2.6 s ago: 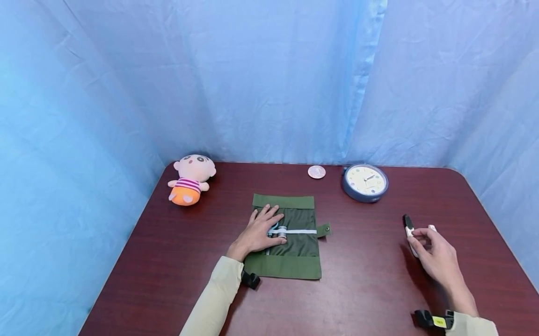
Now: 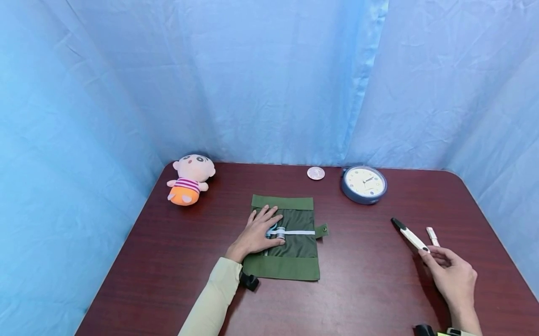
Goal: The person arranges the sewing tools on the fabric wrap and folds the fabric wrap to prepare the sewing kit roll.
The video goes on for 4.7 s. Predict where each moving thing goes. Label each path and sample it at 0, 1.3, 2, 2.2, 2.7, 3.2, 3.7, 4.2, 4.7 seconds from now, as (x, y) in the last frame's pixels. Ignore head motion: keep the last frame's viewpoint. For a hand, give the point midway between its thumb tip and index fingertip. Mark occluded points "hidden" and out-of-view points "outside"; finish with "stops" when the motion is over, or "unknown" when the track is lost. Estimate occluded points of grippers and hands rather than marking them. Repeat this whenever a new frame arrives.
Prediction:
white thread snips with black cap: (410, 236) (416, 227) (416, 220) (416, 217) (415, 214) (415, 211) (409, 203) (390, 196) (365, 192)
right hand: (426, 246) (437, 228) (438, 215) (437, 212) (435, 208) (436, 203) (429, 194) (410, 185) (383, 179)

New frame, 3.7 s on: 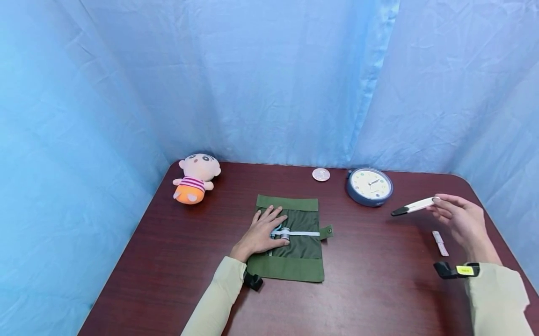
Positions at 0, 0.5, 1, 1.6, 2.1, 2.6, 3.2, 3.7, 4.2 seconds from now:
white thread snips with black cap: (415, 206) (396, 198) (371, 194) (345, 192) (326, 195) (312, 204) (305, 212) (302, 214) (298, 220)
right hand: (436, 197) (417, 188) (390, 181) (360, 177) (339, 179) (324, 188) (314, 195) (310, 198) (304, 201)

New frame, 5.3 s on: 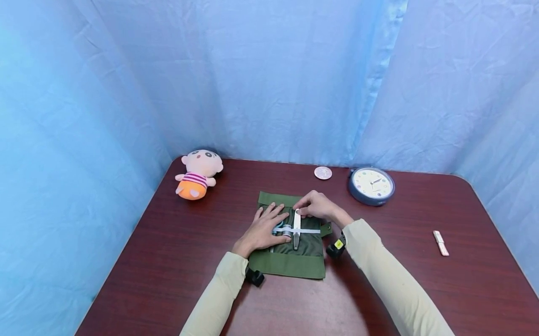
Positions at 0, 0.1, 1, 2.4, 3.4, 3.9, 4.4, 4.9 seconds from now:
right hand: (299, 210) (299, 210) (302, 206) (362, 203) (429, 222) (452, 231) unknown

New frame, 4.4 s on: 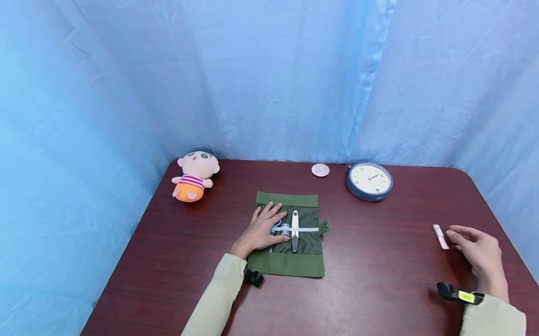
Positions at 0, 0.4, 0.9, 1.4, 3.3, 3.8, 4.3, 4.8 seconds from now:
small pale pink stick-shaped sewing tool: (440, 237) (440, 237) (439, 236) (437, 236) hidden (423, 223) (407, 218) (386, 212)

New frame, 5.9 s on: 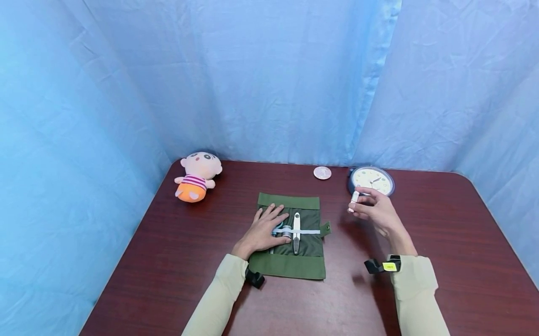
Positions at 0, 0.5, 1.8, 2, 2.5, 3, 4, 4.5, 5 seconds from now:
small pale pink stick-shaped sewing tool: (353, 202) (341, 201) (307, 208) (309, 209) (310, 212) (312, 214) (313, 218) stops
right hand: (354, 196) (343, 195) (309, 203) (311, 204) (313, 207) (314, 209) (316, 214) (316, 218) (316, 219)

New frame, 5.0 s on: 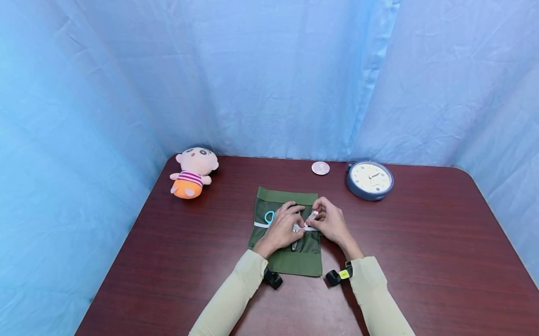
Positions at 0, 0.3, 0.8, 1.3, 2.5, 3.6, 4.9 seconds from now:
left hand: (306, 228) (306, 228) (306, 227) (302, 219) (275, 210) (276, 214) (269, 221)

